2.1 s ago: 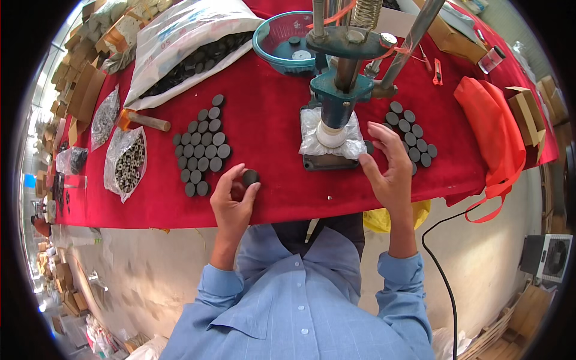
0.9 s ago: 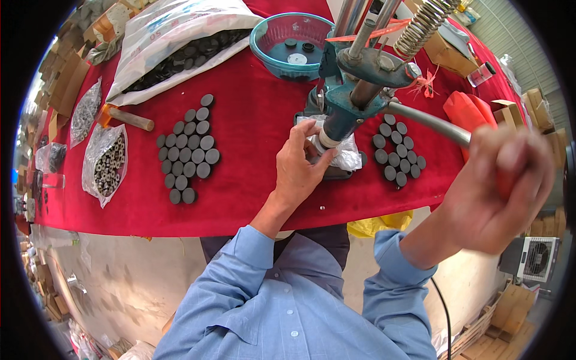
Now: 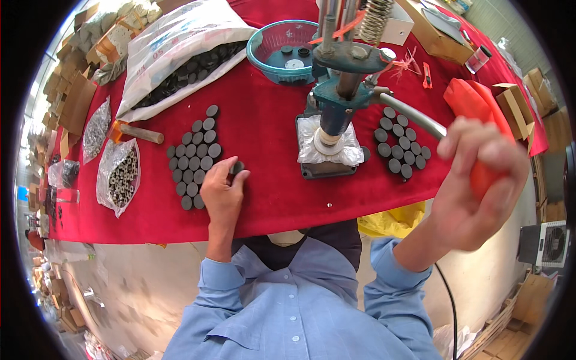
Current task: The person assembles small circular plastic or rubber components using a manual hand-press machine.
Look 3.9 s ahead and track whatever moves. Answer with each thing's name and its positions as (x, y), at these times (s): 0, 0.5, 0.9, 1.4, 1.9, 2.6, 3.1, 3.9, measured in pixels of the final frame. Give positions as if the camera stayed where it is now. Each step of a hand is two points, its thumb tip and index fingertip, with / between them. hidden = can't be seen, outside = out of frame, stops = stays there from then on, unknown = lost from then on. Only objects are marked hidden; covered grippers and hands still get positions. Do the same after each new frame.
metal press lever with red knob: (432, 126) (423, 72) (420, 127) (402, 156) (426, 85) (420, 112) (402, 151) (423, 37)
dark gray plastic disc: (237, 167) (313, 147) (314, 147) hidden hidden hidden hidden hidden
dark gray plastic disc: (206, 163) (206, 163) (206, 163) (218, 154) (307, 142) (315, 143) (316, 148) (259, 208)
left hand: (245, 171)/(235, 156) (334, 147)/(310, 117) (334, 147)/(312, 120) (221, 158)/(215, 144) (320, 149)/(298, 115) (338, 148)/(312, 115) (332, 146)/(311, 113) (289, 218)/(253, 175)
right hand: (510, 192)/(486, 140) (509, 30)/(466, 25) (493, 220)/(467, 179) (423, 254)/(418, 233) (525, 80)/(478, 40) (517, 203)/(487, 151) (432, 261)/(425, 221) (476, 0)/outside

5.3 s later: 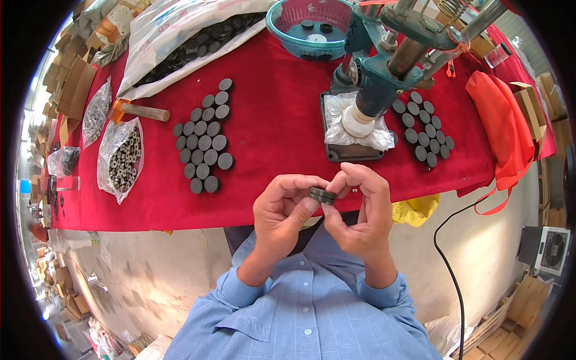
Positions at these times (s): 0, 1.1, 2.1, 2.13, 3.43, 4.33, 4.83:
metal press lever with red knob: (472, 31) (472, 31) (472, 31) (472, 31) (491, 72) (462, 141) (484, 61)
dark gray plastic disc: (322, 195) (362, 182) (396, 158) stops
dark gray plastic disc: (225, 161) (225, 161) (218, 165) (220, 166) (344, 129) hidden hidden
dark gray plastic disc: (219, 142) (219, 142) (219, 142) (219, 142) (219, 142) (219, 143) (347, 126)
left hand: (314, 201)/(312, 181) (323, 203)/(326, 191) (227, 168)/(215, 156) (227, 168)/(216, 156) (360, 129)/(342, 93) (229, 153)/(220, 143) (356, 132)/(332, 97)
right hand: (324, 204)/(340, 167) (362, 187)/(364, 170) (481, 88)/(479, 75) (485, 82)/(482, 69) unknown

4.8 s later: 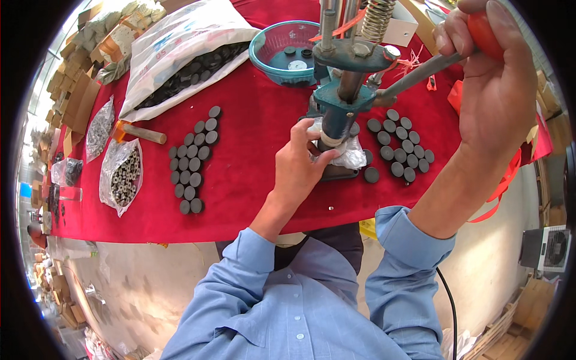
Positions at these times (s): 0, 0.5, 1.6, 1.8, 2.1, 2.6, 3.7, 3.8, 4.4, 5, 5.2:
metal press lever with red knob: (430, 67) (426, 126) (436, 69) (438, 86) (423, 135) (416, 148) (418, 37) (417, 37) (414, 39) (411, 49) (412, 48)
dark gray plastic disc: (211, 124) (211, 124) (319, 147) (319, 149) (310, 153) (323, 146) (290, 187) (288, 185) (280, 185) (309, 190) hidden
left hand: (334, 152)/(309, 120) (332, 149)/(313, 122) (333, 148)/(316, 113) (335, 148)/(316, 113) (329, 152)/(305, 116) (337, 147)/(319, 111) (278, 194)/(295, 168) (270, 188)/(293, 167) (258, 179)/(290, 166) (312, 198)/(306, 189) (362, 202)/(363, 193)

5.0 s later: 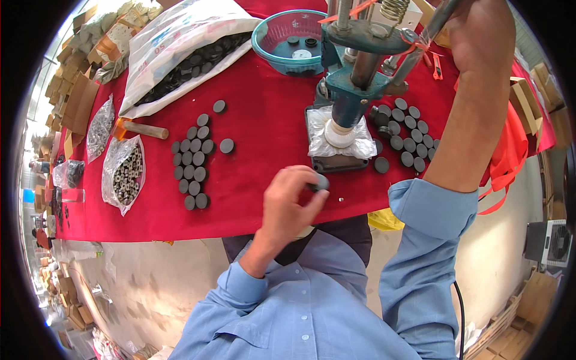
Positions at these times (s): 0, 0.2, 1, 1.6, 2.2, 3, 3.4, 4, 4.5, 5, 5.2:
metal press lever with red knob: (427, 38) (428, 36) (429, 34) (432, 34) (445, 76) (425, 130) (453, 67) (448, 72) (427, 125) (421, 138) (418, 141)
dark gray plastic disc: (227, 146) (227, 146) (234, 148) (330, 142) (329, 142) hidden hidden hidden hidden hidden hidden
dark gray plastic disc: (220, 106) (220, 106) (220, 106) (220, 106) (220, 106) (233, 110) (320, 132) (328, 141) (323, 144) hidden hidden
bunch of dark gray discs: (193, 158) (193, 158) (193, 158) (193, 158) (193, 158) (193, 158) (193, 158) (193, 158) (193, 158) (196, 156) (207, 145)
left hand: (320, 191)/(315, 181) (370, 194)/(371, 184) (240, 153)/(232, 144) (340, 141)/(330, 113) (340, 143)/(329, 112) (240, 112)/(232, 104) (324, 140)/(310, 118) (347, 140)/(330, 110) (335, 146)/(320, 120) (231, 191)/(190, 171) (256, 174)/(215, 155)

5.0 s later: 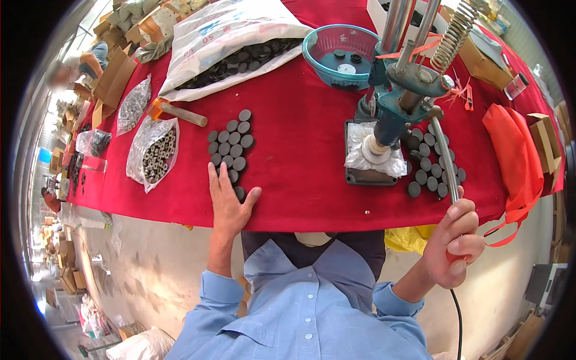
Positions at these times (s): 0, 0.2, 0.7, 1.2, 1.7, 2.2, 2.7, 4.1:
metal press lever with red knob: (446, 162) (444, 165) (442, 167) (445, 167) (451, 167) (439, 163) (480, 132) (454, 160)
bunch of dark gray discs: (230, 149) (243, 141) (266, 137) (287, 137) (296, 144) (281, 138) stops
dark gray plastic disc: hidden hidden hidden hidden hidden (306, 135) (356, 154) hidden
left hand: (259, 189)/(221, 163) (285, 176)/(248, 152) (230, 132)/(209, 120) (269, 117)/(268, 101) (312, 144)/(309, 135) (312, 143)/(302, 129) (376, 155)/(362, 128) (306, 194)/(300, 183)
right hand: (458, 265)/(449, 249) (456, 266)/(447, 246) (451, 263)/(444, 241) (450, 259)/(443, 234) (458, 231)/(453, 217) (451, 260)/(442, 223) (551, 151)/(514, 136) (485, 261)/(471, 218)

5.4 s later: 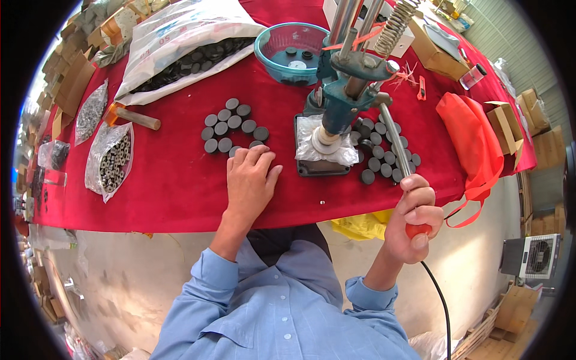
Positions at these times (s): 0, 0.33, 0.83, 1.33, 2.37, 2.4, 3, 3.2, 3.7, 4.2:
metal press lever with red knob: (399, 151) (394, 147) (419, 114) (415, 125) (421, 110) (422, 107) (418, 114) (400, 134) (401, 155) (395, 151)
dark gray plastic disc: hidden (252, 168) (318, 142) (313, 146) hidden hidden hidden hidden hidden hidden
dark gray plastic disc: (256, 145) (256, 145) (256, 145) (256, 145) (310, 141) (311, 139) (315, 145) hidden hidden hidden
left hand: (276, 166)/(271, 152) (265, 179)/(265, 158) (326, 150)/(312, 116) (330, 148)/(312, 116) (311, 150)/(304, 126) (315, 149)/(307, 124) (326, 147)/(317, 116) (315, 146)/(305, 118) (238, 130)/(239, 117) (229, 130)/(229, 116)
right hand: (424, 241)/(410, 216) (418, 238)/(406, 212) (506, 156)/(460, 131) (494, 193)/(454, 159) (508, 139)/(461, 121) (511, 123)/(464, 108) (509, 157)/(467, 136) (461, 219)/(430, 189) (375, 213)/(374, 204) (367, 211)/(360, 197)

